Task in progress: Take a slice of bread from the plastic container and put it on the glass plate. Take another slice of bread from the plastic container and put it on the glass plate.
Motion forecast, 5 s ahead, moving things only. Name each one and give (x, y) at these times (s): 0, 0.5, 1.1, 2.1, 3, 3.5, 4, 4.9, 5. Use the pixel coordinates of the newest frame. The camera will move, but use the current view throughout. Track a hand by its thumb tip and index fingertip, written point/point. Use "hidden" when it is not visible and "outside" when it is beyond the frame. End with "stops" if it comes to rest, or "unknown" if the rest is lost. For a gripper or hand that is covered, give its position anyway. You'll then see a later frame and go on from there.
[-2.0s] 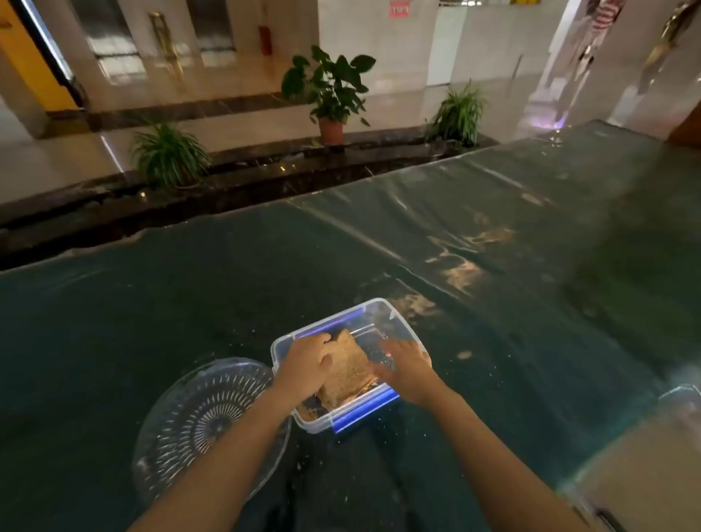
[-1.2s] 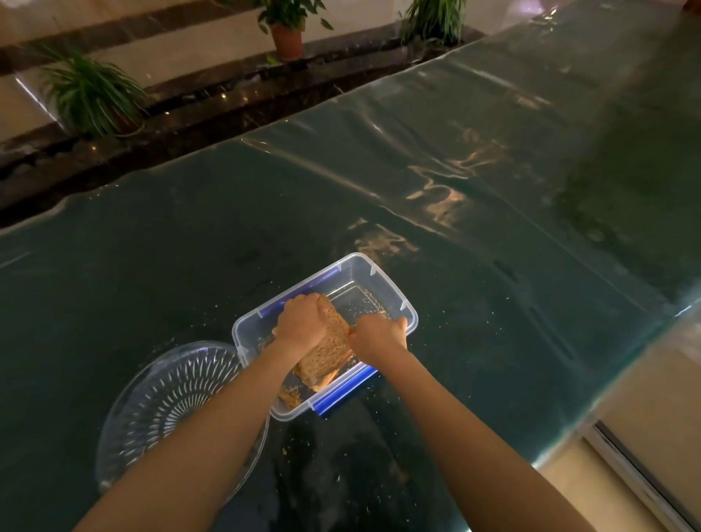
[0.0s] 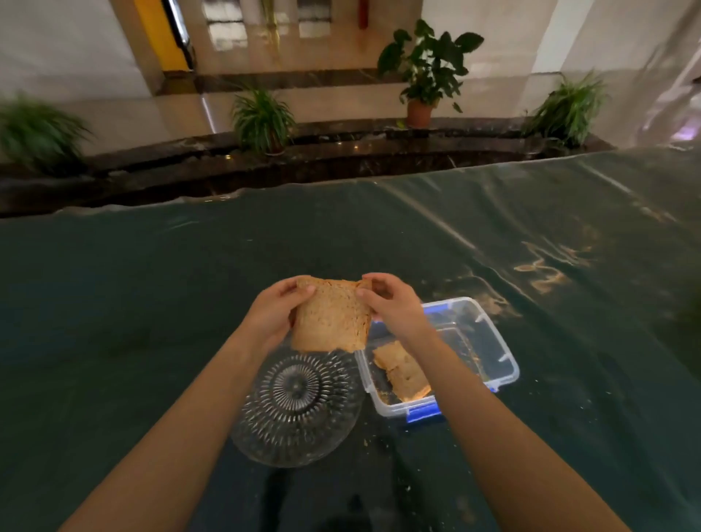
slice of brown bread: (331, 316) (288, 363) (291, 364) (302, 360) stops
stacked brown bread slices: (403, 371) (403, 371) (403, 371) (403, 371) (418, 370) (417, 371) (427, 339) (376, 298) (349, 299)
left hand: (314, 288)/(317, 282) (265, 346)/(276, 338) (260, 353)/(260, 335) (363, 318)/(364, 330) (421, 330)/(411, 334) (428, 335)/(423, 333) (416, 333)/(417, 314) (349, 308)/(349, 280) (323, 303)/(320, 276)
right hand: (357, 292)/(360, 279) (304, 326)/(310, 326) (303, 336)/(314, 325) (410, 320)/(407, 326) (442, 373)/(450, 374) (443, 381)/(448, 375) (445, 341)/(446, 330) (398, 286)/(398, 254) (372, 279)/(373, 248)

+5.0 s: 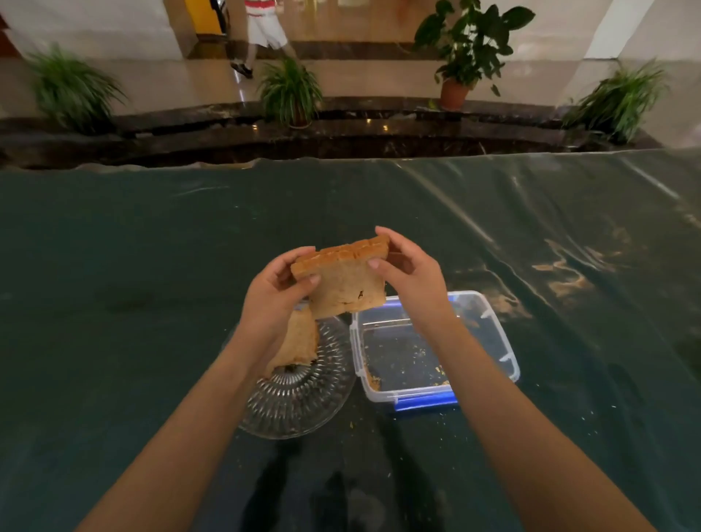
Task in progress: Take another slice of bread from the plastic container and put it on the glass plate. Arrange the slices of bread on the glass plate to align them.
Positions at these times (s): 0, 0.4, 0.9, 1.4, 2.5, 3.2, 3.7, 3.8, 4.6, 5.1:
stacked brown bread slices: (344, 280) (279, 329) (284, 337) (285, 337) (287, 339) (287, 341) (287, 349) (287, 350) (288, 365) (290, 365)
left hand: (317, 281)/(316, 253) (254, 307)/(260, 299) (253, 331)/(261, 313) (268, 329)/(265, 316) (272, 336)/(259, 317) (268, 343)/(255, 323) (267, 352)/(253, 331) (267, 353)/(248, 332) (266, 369)/(252, 338) (267, 370)/(261, 352)
right hand: (370, 261)/(375, 229) (296, 297)/(309, 284) (302, 308)/(312, 297) (298, 316)/(313, 310) (298, 333)/(313, 323) (299, 336)/(313, 320) (304, 346)/(317, 331) (304, 343)/(317, 327) (312, 368)/(318, 351) (307, 361)/(317, 347)

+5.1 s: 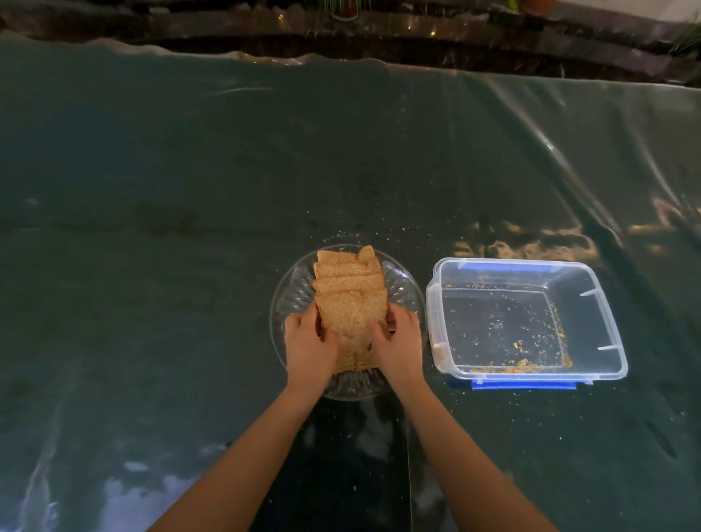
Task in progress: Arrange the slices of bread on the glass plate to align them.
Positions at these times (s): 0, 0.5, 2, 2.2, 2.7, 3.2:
stacked brown bread slices: (353, 321) (352, 321) (353, 331) (352, 335) (350, 334) (352, 340)
left hand: (329, 325)/(320, 302) (331, 324)/(317, 295) (339, 325)/(316, 294) (339, 329)/(315, 298) (331, 341)/(308, 310) (327, 348)/(320, 315)
right hand: (372, 319)/(383, 304) (370, 316)/(385, 296) (365, 318)/(382, 298) (364, 322)/(382, 301) (369, 334)/(384, 313) (378, 338)/(387, 320)

